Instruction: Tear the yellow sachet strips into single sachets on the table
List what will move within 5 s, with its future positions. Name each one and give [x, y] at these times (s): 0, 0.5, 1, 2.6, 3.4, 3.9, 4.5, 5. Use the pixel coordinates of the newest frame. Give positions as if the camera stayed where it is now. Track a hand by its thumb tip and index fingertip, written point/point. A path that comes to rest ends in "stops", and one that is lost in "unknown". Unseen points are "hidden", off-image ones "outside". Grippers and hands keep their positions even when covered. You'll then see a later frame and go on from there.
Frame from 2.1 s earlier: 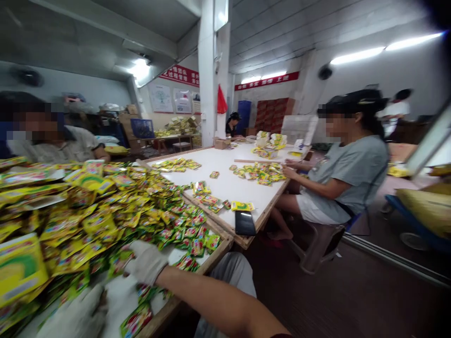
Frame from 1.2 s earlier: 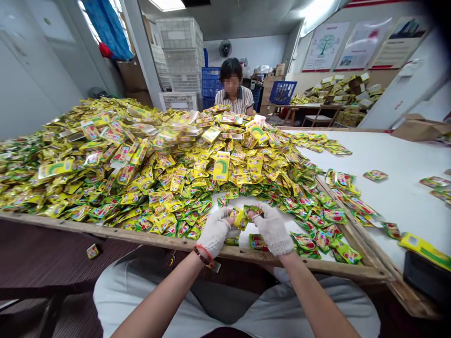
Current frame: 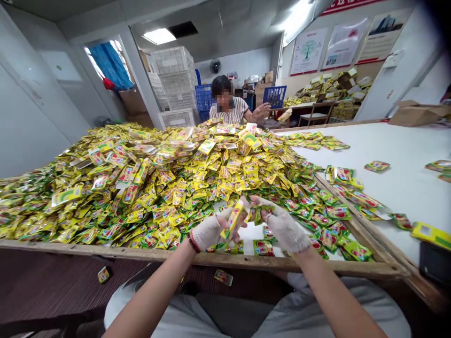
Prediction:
small bunch of yellow and green sachets: [256, 213] [256, 219] [251, 225] hidden hidden hidden hidden hidden
yellow carded snack pouch: [236, 218] [237, 225] [237, 233] [324, 161] hidden hidden hidden hidden
small bunch of green and yellow sachets: hidden hidden hidden hidden [228, 213] [229, 217] [230, 217] [240, 210]
left hand: [231, 225]/[243, 215] [235, 237]/[230, 210] [238, 244]/[235, 223] [207, 203]/[207, 199] [224, 215]/[223, 213] [221, 214]/[220, 217] [234, 216]/[230, 216] [169, 156]/[169, 150]
right hand: [259, 214]/[252, 204] [258, 211]/[255, 213] [251, 222]/[248, 220] [305, 196]/[304, 192] [233, 213]/[232, 214] [237, 215]/[240, 221] [230, 217]/[229, 214] [238, 208]/[240, 206]

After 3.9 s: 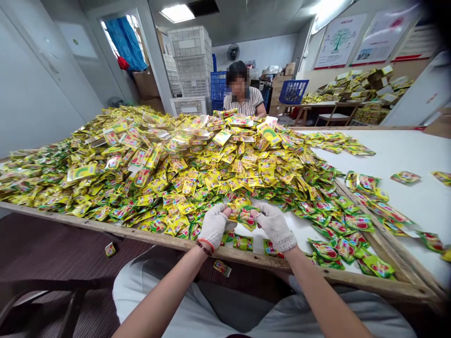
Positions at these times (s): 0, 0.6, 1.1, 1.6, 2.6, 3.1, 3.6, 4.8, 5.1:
small bunch of green and yellow sachets: [242, 212] [244, 212] [254, 206] [243, 219] [258, 230] [255, 227] hidden hidden hidden
yellow carded snack pouch: hidden hidden hidden [237, 201] [242, 234] [248, 233] [245, 228] hidden hidden
small bunch of yellow sachets: hidden hidden hidden hidden hidden hidden hidden [247, 202] [254, 207]
left hand: [236, 208]/[233, 211] [249, 212]/[243, 210] [184, 142]/[184, 135] [230, 218]/[229, 217] [236, 241]/[240, 224] [244, 239]/[243, 224] [252, 239]/[243, 207] [230, 197]/[226, 198] [233, 203]/[226, 205]
right hand: [251, 211]/[253, 217] [244, 212]/[241, 209] [253, 204]/[253, 202] [245, 214]/[236, 208] [257, 226]/[256, 226] [260, 228]/[260, 233] [254, 229]/[253, 239] [247, 205]/[253, 204] [254, 209]/[258, 209]

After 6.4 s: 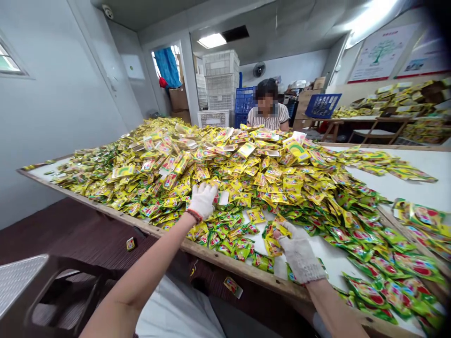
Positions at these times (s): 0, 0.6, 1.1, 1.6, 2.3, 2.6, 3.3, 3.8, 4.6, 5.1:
carded snack pouch with white flap: [215, 196] [251, 235] [259, 239] [268, 246] outside hidden hidden hidden hidden hidden
small stack of yellow sachets: hidden hidden hidden hidden hidden [280, 225] [277, 222] [266, 220] [263, 219] [262, 223]
left hand: [212, 206]/[219, 190] [247, 246]/[250, 227] [256, 248]/[259, 228] [265, 254]/[268, 227] [240, 197]/[240, 196] [249, 213]/[242, 215] [259, 221]/[254, 226] [269, 226]/[263, 222] [260, 221]/[258, 216] [262, 224]/[262, 223]
right hand: [274, 232]/[273, 225] [274, 233]/[271, 228] [278, 235]/[279, 240] [271, 246]/[273, 254] [361, 222]/[354, 224] [279, 225]/[283, 224] [276, 221]/[274, 221] [273, 220]/[270, 223] [267, 219]/[275, 225] [259, 226]/[260, 223]

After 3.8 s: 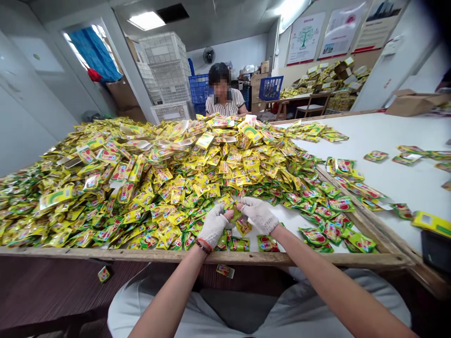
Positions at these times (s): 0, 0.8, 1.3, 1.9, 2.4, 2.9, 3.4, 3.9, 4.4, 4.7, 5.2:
small stack of yellow sachets: [233, 206] [230, 206] [230, 209] [237, 215] [235, 209] [233, 211] [234, 222] [234, 213] [237, 211] [230, 212] [228, 206]
left hand: [235, 211]/[232, 208] [227, 209]/[225, 203] [229, 211]/[230, 209] [111, 207]/[110, 204] unknown
right hand: [239, 203]/[238, 207] [234, 204]/[241, 208] [228, 213]/[230, 210] [232, 214]/[234, 212] [234, 211]/[233, 205] [231, 211]/[232, 206] [231, 220]/[227, 216] [233, 211]/[234, 213] [240, 206]/[242, 208] [233, 213]/[235, 217] [233, 210]/[232, 204]

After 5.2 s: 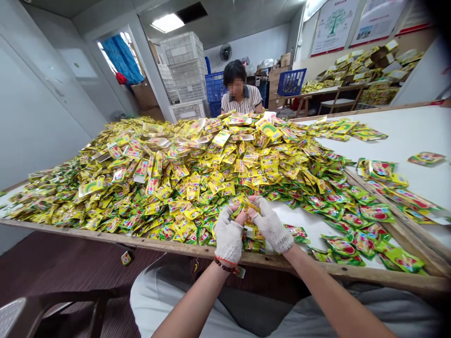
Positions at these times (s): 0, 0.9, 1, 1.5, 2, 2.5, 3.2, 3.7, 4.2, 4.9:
small stack of yellow sachets: [244, 206] [246, 208] [249, 207] [252, 216] [254, 225] [257, 227] hidden hidden hidden hidden
yellow and red carded snack pouch: hidden hidden hidden [231, 227] [239, 231] [241, 229] [250, 230] [247, 221] [296, 185] hidden
left hand: [247, 215]/[241, 210] [247, 211]/[241, 208] [245, 215]/[238, 206] [235, 231]/[228, 217] [238, 240]/[237, 222] [242, 241]/[242, 219] [249, 241]/[247, 218] [249, 229]/[233, 203] [236, 214]/[233, 210] [234, 231]/[235, 223]
right hand: [248, 210]/[248, 204] [244, 216]/[244, 202] [246, 213]/[245, 203] [249, 213]/[244, 206] [253, 223]/[250, 222] [256, 225]/[254, 226] [260, 228]/[252, 228] [255, 225]/[254, 230] [304, 197]/[301, 199] [265, 229]/[265, 225]

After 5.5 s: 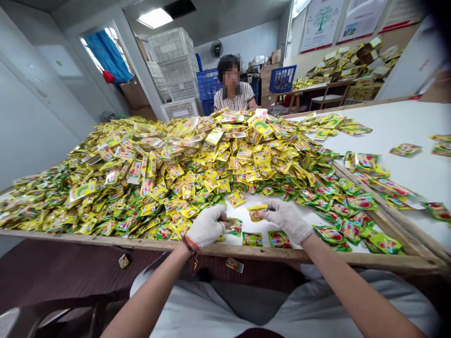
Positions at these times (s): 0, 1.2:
single yellow sachet: [258, 212] [246, 219]
left hand: [230, 227]/[223, 226] [167, 174]/[160, 170]
right hand: [257, 217]/[257, 218] [243, 222]/[242, 216]

